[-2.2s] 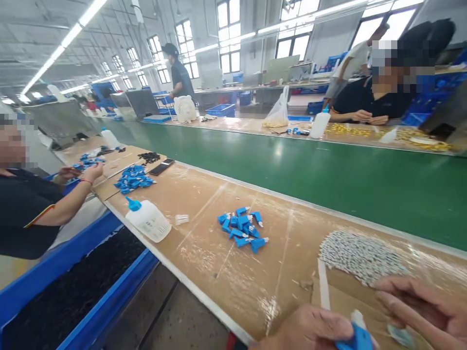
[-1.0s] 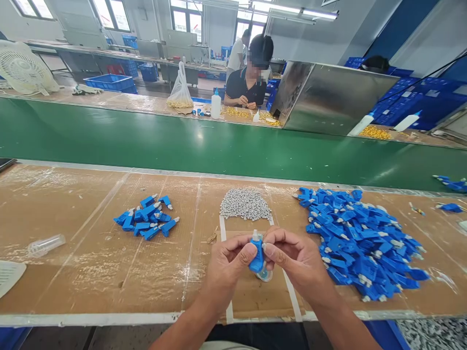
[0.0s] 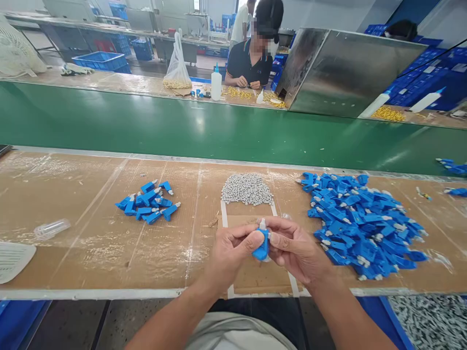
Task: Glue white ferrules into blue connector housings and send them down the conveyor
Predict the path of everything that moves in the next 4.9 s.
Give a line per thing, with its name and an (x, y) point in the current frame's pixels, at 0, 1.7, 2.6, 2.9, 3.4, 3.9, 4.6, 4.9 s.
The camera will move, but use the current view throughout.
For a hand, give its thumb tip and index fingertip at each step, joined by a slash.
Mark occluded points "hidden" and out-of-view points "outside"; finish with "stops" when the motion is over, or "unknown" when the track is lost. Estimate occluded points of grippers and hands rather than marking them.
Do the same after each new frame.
blue connector housing: hidden (320, 201) (301, 212) (286, 224) (267, 243) (242, 238) (255, 247) (266, 254)
thin glue applicator stick: hidden (253, 221) hidden hidden hidden (263, 244) (282, 242) (279, 244)
right hand: (272, 237)/(259, 224) (319, 199)/(322, 197) (319, 208)/(308, 209) (299, 225)/(295, 218) (287, 237)/(274, 221) (268, 242)/(266, 246) (292, 238)/(289, 240) (294, 245)/(291, 247)

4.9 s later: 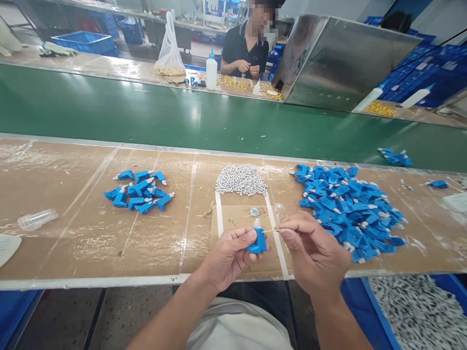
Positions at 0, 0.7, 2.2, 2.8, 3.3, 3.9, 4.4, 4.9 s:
blue connector housing: (258, 240) (255, 240) (238, 236) (238, 238) (237, 239) (239, 229) (246, 227) (247, 227)
thin glue applicator stick: (270, 230) (265, 229) (247, 214) stops
small white ferrule: hidden hidden hidden hidden hidden (253, 209) (258, 219) (253, 220)
left hand: (258, 231)/(264, 241) (256, 231)/(262, 239) (237, 228)/(241, 232) (237, 229)/(240, 236) (237, 229)/(239, 236) (237, 220)/(242, 225) (245, 216)/(250, 225) (246, 218)/(253, 219)
right hand: (284, 230)/(281, 232) (275, 233)/(271, 233) (272, 201)/(269, 202) (248, 194)/(246, 198) (249, 194)/(247, 199) (257, 209)/(255, 208) (261, 218)/(260, 222) (254, 222)/(254, 225)

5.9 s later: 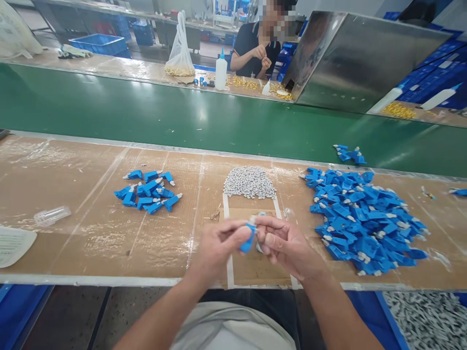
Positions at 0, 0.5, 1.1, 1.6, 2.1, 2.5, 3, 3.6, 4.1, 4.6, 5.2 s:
blue connector housing: hidden hidden hidden (308, 171) (300, 176) (300, 179) (280, 209) (242, 231) (239, 232) (245, 236) (260, 245)
thin glue applicator stick: (255, 218) (255, 218) (255, 218) (255, 218) (255, 218) (255, 218) (260, 228) (266, 241) (266, 239) (273, 241) (275, 238)
left hand: (245, 226)/(251, 230) (203, 210)/(201, 200) (240, 233)/(245, 227) (233, 230)/(238, 226) (231, 229)/(236, 227) (237, 231)/(244, 229) (275, 218)/(284, 204) (246, 225)/(250, 227) (240, 225)/(245, 227) (245, 230)/(253, 231) (263, 239)/(270, 246)
right hand: (269, 236)/(256, 221) (271, 200)/(267, 198) (269, 197)/(266, 198) (316, 180)/(316, 175) (295, 178)/(298, 174) (290, 177)/(294, 175) (280, 217)/(276, 208) (271, 238)/(268, 241) (269, 237)/(265, 239) (280, 235)/(279, 241) (286, 241)/(284, 241)

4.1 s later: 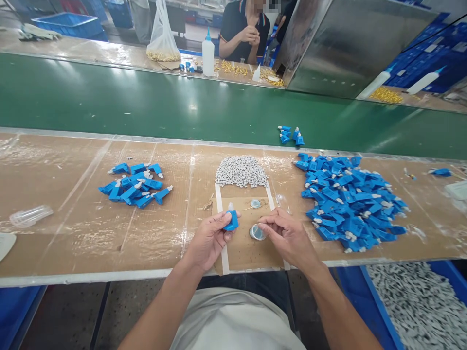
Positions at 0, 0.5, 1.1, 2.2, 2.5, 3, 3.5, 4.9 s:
blue connector housing: (231, 221) (237, 224) (252, 232) (244, 232) (236, 229) (224, 229) (227, 232) (236, 217)
thin glue applicator stick: (258, 227) (265, 227) (266, 224) (270, 223) (264, 229) (258, 232) (258, 232) hidden
small white ferrule: hidden hidden hidden hidden hidden hidden (233, 186) (242, 208)
left hand: (232, 214)/(237, 216) (237, 218)/(245, 219) (254, 225)/(261, 232) (244, 223)/(249, 228) (235, 223)/(239, 225) (223, 223)/(231, 225) (226, 224)/(236, 231) (236, 207)/(244, 216)
right hand: (261, 225)/(258, 226) (272, 221)/(271, 227) (276, 226)/(274, 226) (280, 223)/(278, 225) (270, 229)/(266, 232) (250, 189)/(247, 192) (237, 186)/(236, 191) (244, 207)/(244, 214)

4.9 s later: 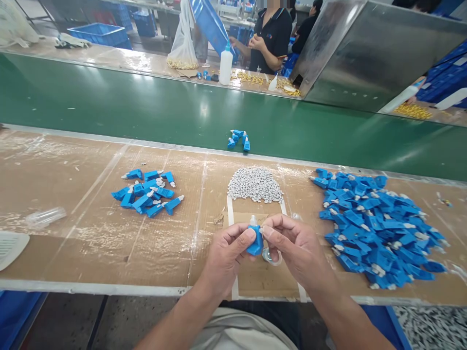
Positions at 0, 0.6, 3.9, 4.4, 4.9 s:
bunch of blue connector housings: (237, 140) (237, 140) (175, 126) (188, 125) (190, 132)
left hand: (255, 229)/(262, 239) (254, 229)/(261, 247) (179, 127)/(175, 122) (191, 124)/(186, 119) (195, 127)/(193, 125)
right hand: (264, 229)/(262, 236) (262, 231)/(257, 223) unknown

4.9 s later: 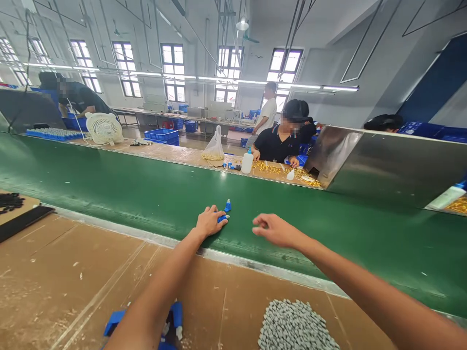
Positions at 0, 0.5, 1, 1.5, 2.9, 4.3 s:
bunch of blue connector housings: (221, 218) (213, 209) (341, 242) hidden hidden hidden
blue connector housing: (228, 206) (249, 206) hidden hidden hidden hidden
left hand: (228, 219)/(225, 214) (217, 209)/(213, 206) (350, 247)/(338, 235) unknown
right hand: (256, 233)/(256, 229) (239, 203)/(240, 203) outside unknown

